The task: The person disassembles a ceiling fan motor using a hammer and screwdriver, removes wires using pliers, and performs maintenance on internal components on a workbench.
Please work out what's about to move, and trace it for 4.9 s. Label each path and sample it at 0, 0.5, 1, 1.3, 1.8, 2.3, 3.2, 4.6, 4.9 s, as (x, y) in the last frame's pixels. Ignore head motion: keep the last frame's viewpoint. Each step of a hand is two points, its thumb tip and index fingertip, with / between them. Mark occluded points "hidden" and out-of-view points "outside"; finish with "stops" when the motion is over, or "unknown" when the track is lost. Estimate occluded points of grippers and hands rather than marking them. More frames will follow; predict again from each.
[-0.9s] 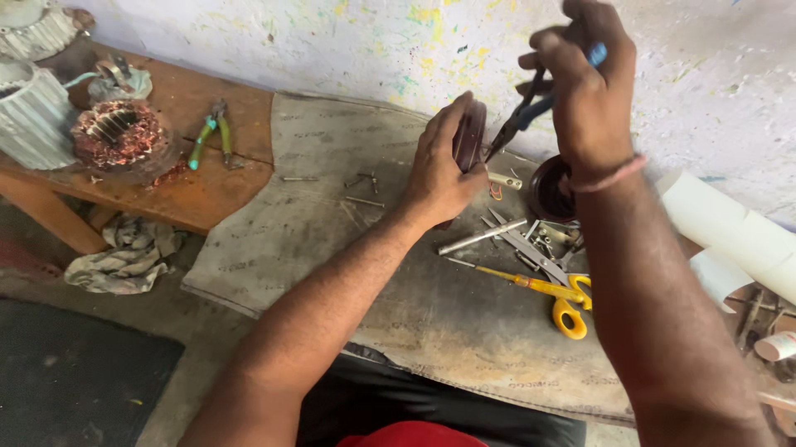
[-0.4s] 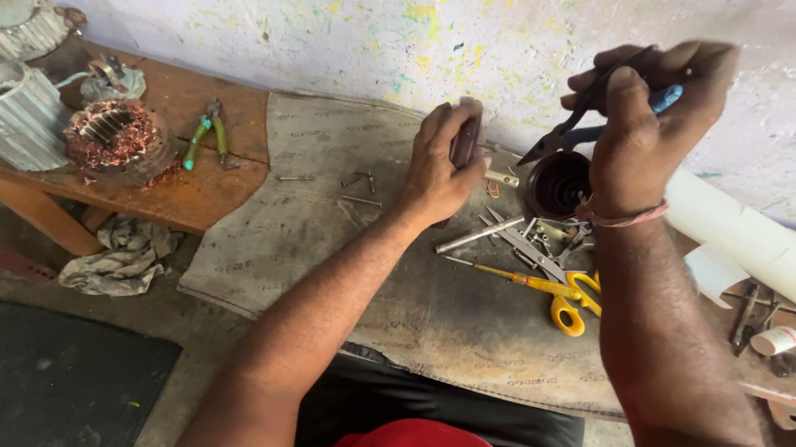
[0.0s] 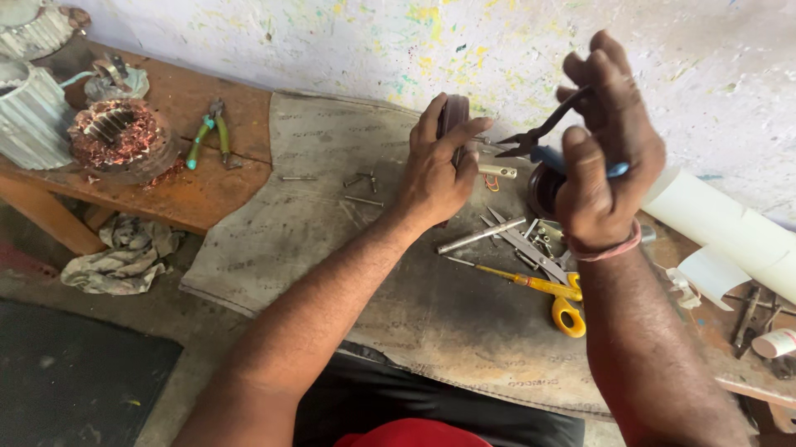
blue-handled long-nose pliers: (535, 144) (509, 150) (500, 155) (501, 154) (506, 155) (500, 161) (508, 106) (503, 118) (500, 106)
left hand: (471, 155)/(489, 124) (476, 159)/(494, 129) (482, 162)/(501, 131) (481, 164)/(500, 133) (483, 163)/(501, 134) (484, 164)/(500, 132) (478, 170)/(447, 95) (470, 173)/(437, 101) (465, 172)/(416, 105)
right hand: (581, 131)/(601, 62) (526, 160)/(545, 97) (505, 168)/(542, 118) (513, 169)/(533, 123) (531, 181)/(566, 118) (503, 179)/(559, 118) (495, 35)/(496, 40) (500, 62)/(514, 44) (513, 33)/(509, 17)

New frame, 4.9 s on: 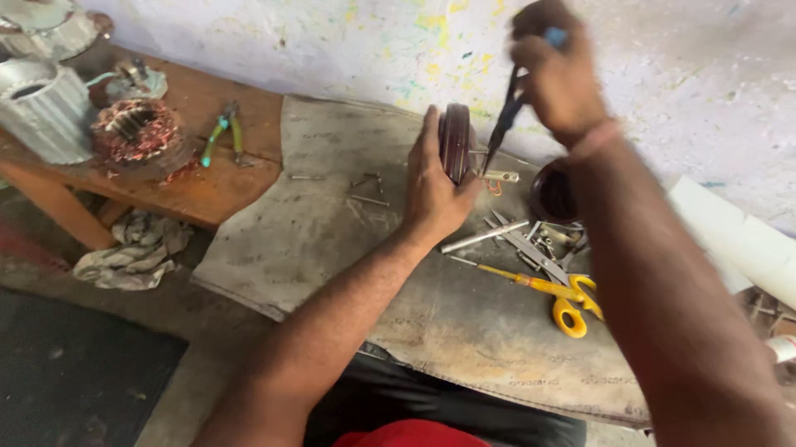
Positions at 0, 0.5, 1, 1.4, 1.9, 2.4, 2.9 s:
blue-handled long-nose pliers: (507, 114) (516, 180) (524, 239) (530, 282) (537, 280) (548, 265) hidden
maroon ceiling fan motor: (456, 149) (442, 183) (470, 192) (482, 201) stops
long steel bolt: (369, 200) (369, 200) (369, 200) (369, 200) (388, 218) (443, 139) (433, 198)
left hand: (474, 177)/(428, 114) (454, 177)/(399, 169) (481, 228)/(483, 251) (471, 245)/(470, 243) (378, 225)/(383, 215) (441, 141)/(443, 147) (427, 201)/(422, 198)
right hand: (520, 47)/(516, 32) (526, 276)/(502, 253) (533, 310)/(510, 286) (516, 304)/(522, 282) (521, 287)/(532, 268) (482, 279)/(512, 244) (507, 264)/(530, 223)

